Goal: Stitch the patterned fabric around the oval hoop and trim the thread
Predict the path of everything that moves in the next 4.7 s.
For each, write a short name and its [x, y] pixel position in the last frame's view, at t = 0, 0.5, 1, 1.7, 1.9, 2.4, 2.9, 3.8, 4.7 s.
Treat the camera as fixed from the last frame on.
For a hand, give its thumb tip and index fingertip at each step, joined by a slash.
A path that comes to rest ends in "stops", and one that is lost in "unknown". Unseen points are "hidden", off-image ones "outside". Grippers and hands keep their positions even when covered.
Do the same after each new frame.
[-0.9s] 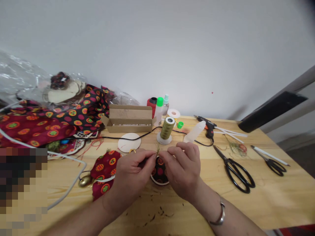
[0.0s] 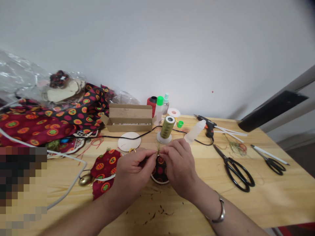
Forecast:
right hand: [164, 151]/[160, 157] [159, 152]/[160, 160] [164, 150]/[160, 155] [163, 151]/[161, 158] [163, 150]/[161, 157] [161, 152]/[159, 158] [163, 151]/[161, 160] [163, 149]/[160, 156] [168, 143]/[165, 145]

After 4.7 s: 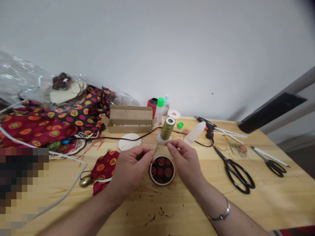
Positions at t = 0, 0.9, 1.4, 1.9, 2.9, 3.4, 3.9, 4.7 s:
right hand: [168, 144]/[165, 146] [162, 154]/[162, 156] [163, 157]/[161, 171] [163, 152]/[162, 147] [173, 144]/[168, 147] [172, 145]/[166, 146] [173, 144]/[169, 144] [171, 145]/[169, 149]

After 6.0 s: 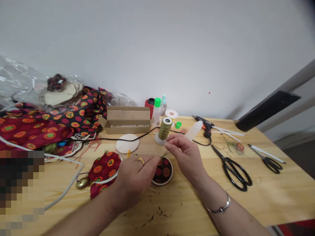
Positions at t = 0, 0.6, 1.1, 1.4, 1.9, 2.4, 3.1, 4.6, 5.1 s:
olive green thread length: [163, 154] [160, 160] [156, 147] [155, 149] [156, 148] [155, 148] [155, 147] [160, 154] [162, 153]
left hand: [155, 164]/[160, 157] [157, 165]/[162, 160] [154, 148]/[153, 157] [154, 150]/[155, 154] [155, 150]/[156, 156] [154, 151]/[155, 154] [153, 148]/[152, 155] [154, 161]/[157, 155] [156, 158]/[159, 159]
right hand: [166, 144]/[168, 148] [158, 155]/[157, 155] [171, 141]/[165, 149] [156, 155]/[155, 154] [159, 156]/[157, 162] [157, 157]/[157, 164] [165, 156]/[164, 167] [163, 154]/[160, 152] [176, 134]/[172, 133]

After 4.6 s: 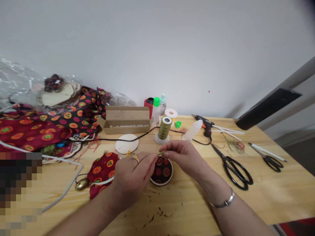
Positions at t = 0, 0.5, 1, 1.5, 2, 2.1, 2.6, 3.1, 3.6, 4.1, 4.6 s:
olive green thread length: [160, 154] [161, 153] [156, 150] [157, 154] [157, 155] [157, 155] [157, 152] [155, 149] [153, 148] [156, 147] [156, 148]
left hand: [154, 161]/[157, 155] [155, 158]/[159, 159] [155, 151]/[153, 157] [157, 153]/[153, 162] [157, 153]/[156, 161] [157, 153]/[157, 160] [156, 152]/[155, 160] [155, 150]/[152, 158] [154, 149]/[152, 157] [153, 149]/[153, 157] [154, 149]/[151, 159]
right hand: [163, 154]/[160, 152] [176, 133]/[171, 133] [159, 153]/[160, 161] [157, 154]/[158, 154] [157, 154]/[159, 155] [157, 154]/[159, 155] [158, 153]/[160, 154] [159, 152]/[161, 153] [159, 166]/[160, 165] [163, 148]/[166, 149] [163, 150]/[162, 150]

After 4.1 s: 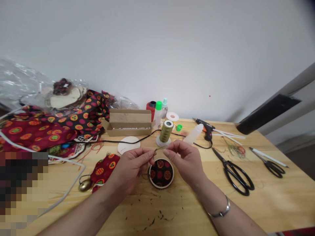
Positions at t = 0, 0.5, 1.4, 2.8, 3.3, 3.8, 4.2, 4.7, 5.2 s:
olive green thread length: [157, 149] [158, 151] [155, 150] [166, 165] [163, 164] [157, 152] [156, 150] [158, 153] [170, 171]
left hand: [155, 151]/[154, 160] [156, 152]/[153, 161] [155, 150]/[153, 159] [161, 167]/[162, 176] [162, 166]/[164, 173] [156, 153]/[157, 158] [154, 151]/[153, 160] [154, 154]/[156, 160] [160, 174]/[168, 178]
right hand: [165, 150]/[168, 152] [165, 152]/[163, 153] [161, 156]/[159, 160] [166, 156]/[168, 157] [165, 158]/[160, 163] [161, 162]/[157, 165] [164, 157]/[161, 163] [158, 157]/[159, 161] [166, 165]/[167, 165]

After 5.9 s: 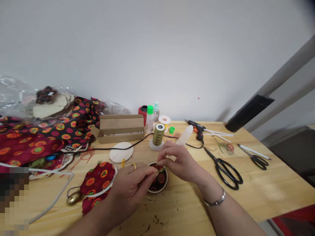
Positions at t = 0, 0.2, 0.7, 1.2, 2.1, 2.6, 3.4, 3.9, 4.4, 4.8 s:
olive green thread length: [160, 169] [160, 169] [155, 175] [152, 159] [151, 179] [152, 180] [150, 172] [152, 167] [152, 160] [147, 158]
left hand: [154, 175]/[158, 176] [153, 174]/[158, 175] [158, 174]/[154, 188] [148, 161]/[150, 168] [157, 177]/[160, 182] [157, 177]/[158, 186] [153, 172]/[154, 183] [153, 169]/[157, 174] [148, 162]/[148, 168] [147, 158]/[144, 164]
right hand: [159, 161]/[159, 165] [159, 159]/[159, 163] [155, 167]/[155, 174] [163, 150]/[159, 152] [152, 177]/[143, 165] [151, 180]/[148, 175] [149, 172]/[153, 175] [152, 164]/[156, 166] [161, 148]/[160, 151] [156, 157]/[150, 158]

